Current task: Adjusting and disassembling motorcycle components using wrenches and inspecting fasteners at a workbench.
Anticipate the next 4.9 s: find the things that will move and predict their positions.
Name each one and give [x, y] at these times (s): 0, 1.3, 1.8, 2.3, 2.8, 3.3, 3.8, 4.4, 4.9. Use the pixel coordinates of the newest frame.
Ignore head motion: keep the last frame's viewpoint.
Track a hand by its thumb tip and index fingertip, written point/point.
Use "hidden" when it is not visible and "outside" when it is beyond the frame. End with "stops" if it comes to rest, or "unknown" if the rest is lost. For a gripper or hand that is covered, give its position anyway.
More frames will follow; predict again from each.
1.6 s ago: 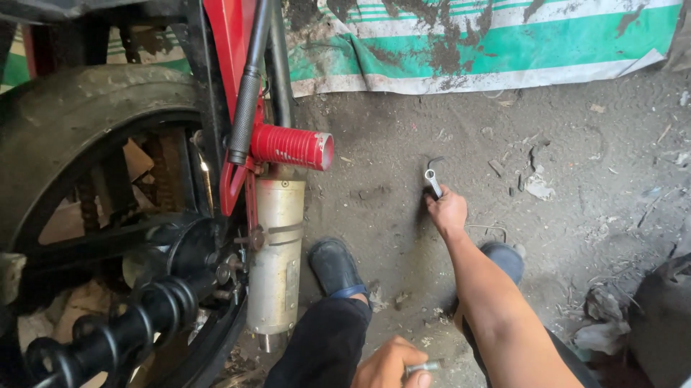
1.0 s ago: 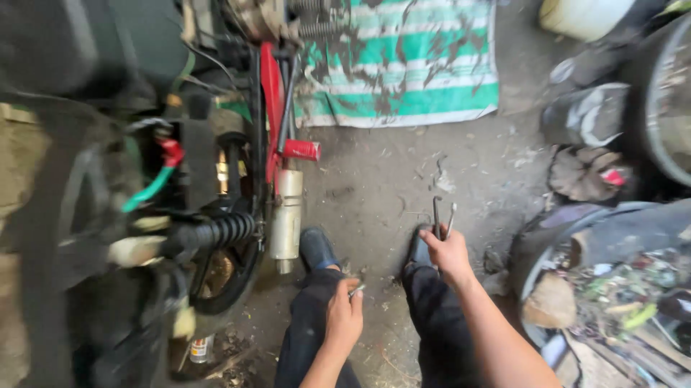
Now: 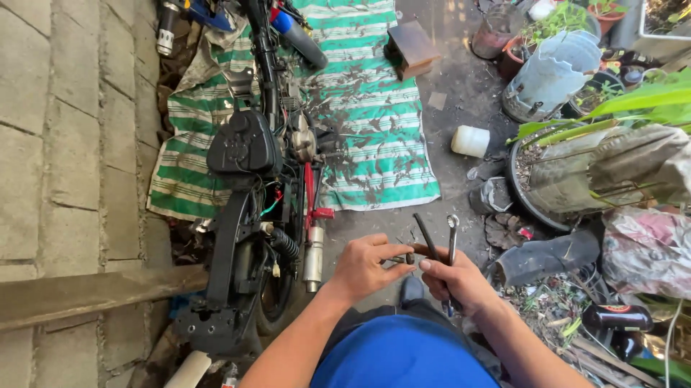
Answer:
silver combination wrench: [451, 259] [466, 266] [463, 267] [466, 269] [458, 269] [450, 266] [466, 266] [460, 265] [461, 268]
steel bolt with nut: [404, 259] [404, 266] [405, 268] [406, 269] [406, 273] stops
left hand: [410, 266]/[410, 253] [382, 267]/[391, 262] [386, 268]/[394, 263] [383, 269]/[394, 266] [390, 271]/[400, 267] [410, 282]/[414, 266] [409, 280]/[410, 256] [409, 279]/[415, 259] [409, 283]/[418, 260]
right hand: [417, 261]/[417, 266] [415, 275]/[418, 256] [410, 275]/[412, 259] [412, 278]/[414, 263] [421, 274]/[418, 281] [421, 267]/[421, 292] [419, 274]/[412, 267] [423, 266]/[414, 279] [419, 272]/[412, 279]

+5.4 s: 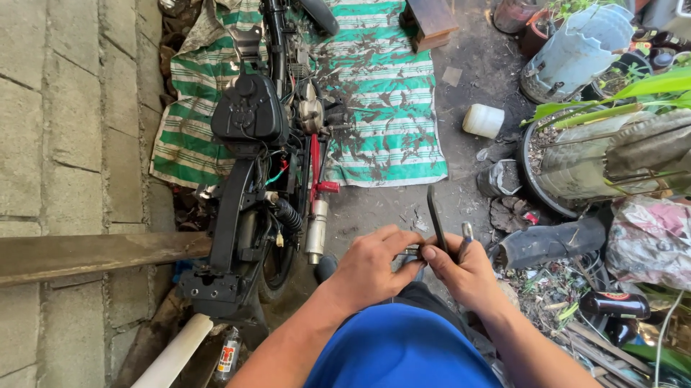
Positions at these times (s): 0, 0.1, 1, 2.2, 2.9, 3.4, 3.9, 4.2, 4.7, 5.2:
silver combination wrench: [464, 244] [464, 244] [452, 243] [461, 247] [469, 249] [475, 252] [465, 258] [471, 259] [473, 241] [483, 235]
black L-shaped hex key: [438, 226] [438, 227] [428, 230] [435, 232] [441, 233] [442, 233] [457, 249] [464, 243] [465, 241] [475, 240]
steel bolt with nut: [412, 251] [410, 252] [407, 251] [405, 251] [407, 251] [398, 243] [390, 230] [384, 237] [401, 250] [420, 253]
left hand: [418, 259]/[425, 238] [416, 260]/[422, 236] [415, 261]/[419, 241] [408, 266]/[416, 233] [405, 263]/[417, 231] [395, 257]/[408, 231] [383, 239]/[399, 222] [379, 244]/[389, 230] [378, 227]/[407, 234] [397, 256]/[400, 230]
right hand: [425, 248]/[424, 264] [421, 251]/[421, 258] [423, 245]/[421, 269] [429, 249]/[421, 258] [430, 252]/[422, 247] [436, 258]/[422, 251] [460, 256]/[435, 252] [472, 256]/[443, 252] [429, 259]/[419, 238] [443, 255]/[433, 240]

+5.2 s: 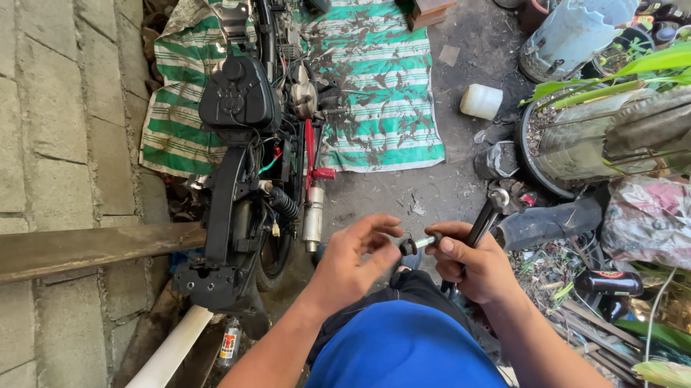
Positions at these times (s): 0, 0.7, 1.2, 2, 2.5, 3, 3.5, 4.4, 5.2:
silver combination wrench: [484, 224] [441, 253] [477, 234] [475, 233] [481, 230] [484, 246] [499, 240] [553, 229] [550, 209]
black L-shaped hex key: [476, 228] [448, 237] [469, 237] [467, 238] [473, 236] [491, 252] [506, 245] [562, 235] [559, 217]
steel bolt with nut: [419, 244] [426, 259] [412, 235] [411, 234] [408, 229] [363, 212] [413, 237] [459, 230] [519, 224]
bunch of steel nuts: hidden hidden hidden hidden hidden [455, 250] [466, 245] [524, 245] [533, 219]
left hand: [397, 249]/[399, 222] [433, 260]/[435, 247] [410, 249]/[416, 224] [412, 235]/[413, 229] [405, 231]/[410, 229] [360, 216]/[362, 211] [405, 230]/[414, 230] [463, 223]/[461, 215] [524, 236]/[521, 210]
right hand: [443, 244]/[432, 230] [424, 257]/[417, 259] [428, 240]/[426, 225] [448, 225]/[432, 243] [449, 230]/[436, 235] [486, 255]/[441, 227] [502, 251]/[455, 219] [560, 246]/[499, 221] [559, 217]/[491, 197]

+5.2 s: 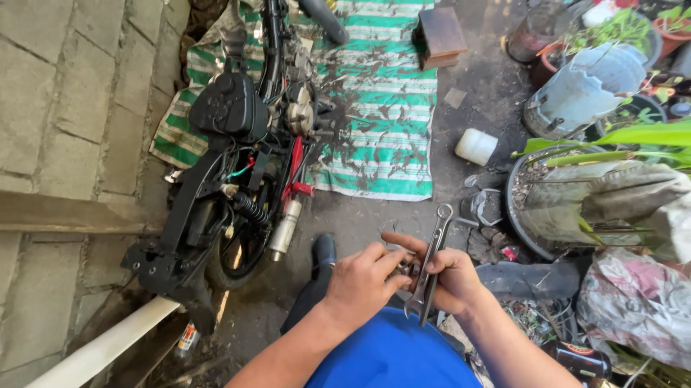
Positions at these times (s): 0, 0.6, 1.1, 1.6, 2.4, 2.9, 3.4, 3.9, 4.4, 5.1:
silver combination wrench: [429, 259] [451, 202] [440, 54] [424, 11] [361, 82] [390, 107] [452, 28] outside outside outside
black L-shaped hex key: [435, 267] [458, 204] [442, 69] [429, 24] [366, 79] [396, 108] [456, 30] outside outside outside
steel bolt with nut: [402, 267] [425, 185] [410, 61] [404, 32] [374, 104] [357, 142] [393, 66] outside hidden hidden
left hand: [406, 280]/[405, 254] [413, 187]/[433, 176] [414, 66]/[417, 58] [408, 39]/[412, 15] [355, 92]/[349, 85] [357, 118]/[361, 122] [401, 44]/[405, 49] outside outside outside
right hand: [429, 267]/[384, 236] [448, 209]/[420, 189] [421, 56]/[419, 73] [406, 27]/[421, 40] [354, 96]/[367, 103] [383, 126]/[383, 129] [431, 46]/[427, 48] outside outside outside

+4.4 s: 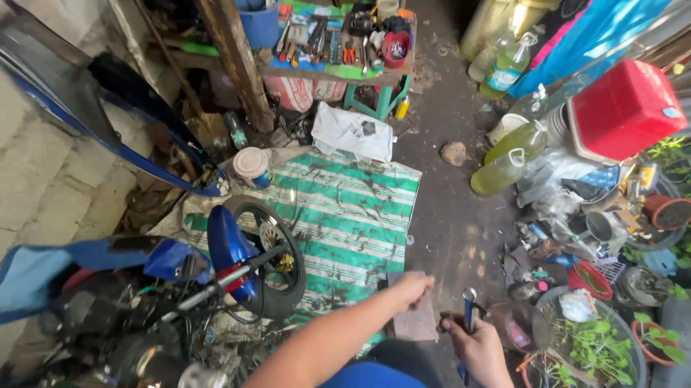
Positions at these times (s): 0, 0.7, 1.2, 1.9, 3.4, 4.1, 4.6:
silver combination wrench: [468, 318] [415, 112] [416, 65] [453, 54] [420, 18] [422, 47] [427, 60]
black L-shaped hex key: [473, 321] [418, 114] [417, 66] [456, 53] [425, 18] [425, 45] [430, 58]
steel bolt with nut: hidden hidden [362, 85] [391, 62] hidden hidden hidden
left hand: [433, 280]/[430, 285] [373, 116]/[378, 124] [363, 83]/[366, 86] [394, 61]/[392, 61] [408, 16]/[409, 14] [390, 52]/[387, 55] [382, 89]/[383, 89]
right hand: [447, 321]/[441, 324] [403, 114]/[401, 120] [405, 66]/[402, 72] [443, 56]/[440, 61] [417, 17]/[404, 21] [415, 46]/[410, 49] [419, 60]/[414, 64]

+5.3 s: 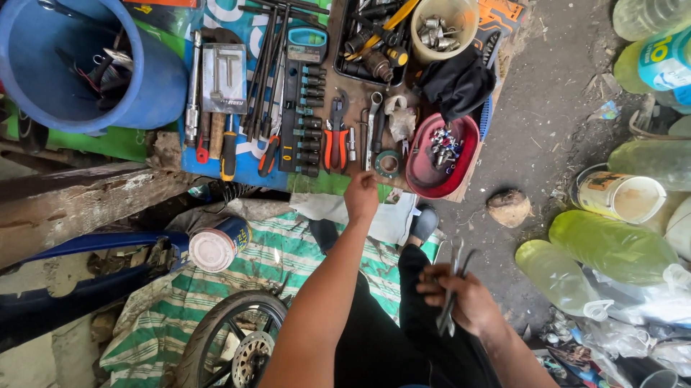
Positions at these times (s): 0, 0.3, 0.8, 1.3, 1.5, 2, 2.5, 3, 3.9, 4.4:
silver combination wrench: [450, 286] [423, 221] [446, 233] [472, 276] [473, 275] [433, 244] [431, 171] [360, 144] [340, 144] [340, 144]
black L-shaped hex key: [459, 288] [429, 225] [455, 236] [480, 276] [479, 276] [444, 248] [434, 177] [365, 148] [334, 135] [334, 135]
bunch of steel nuts: hidden hidden [396, 197] [389, 164] hidden hidden hidden hidden hidden hidden
left hand: [371, 178]/[374, 174] [395, 186]/[411, 191] [387, 183]/[402, 181] [384, 171]/[390, 153] [369, 188]/[376, 177] [401, 254]/[403, 249] [348, 264]/[351, 264] [313, 286]/[319, 282] [296, 286]/[305, 284] [294, 290]/[303, 289]
right hand: [440, 281]/[425, 272] [405, 212]/[398, 206] [430, 234]/[421, 217] [457, 269]/[451, 270] [460, 276]/[456, 266] [429, 252]/[420, 229] [420, 191]/[425, 171] [347, 161]/[353, 143] [360, 196]/[369, 202] [351, 193]/[361, 191]

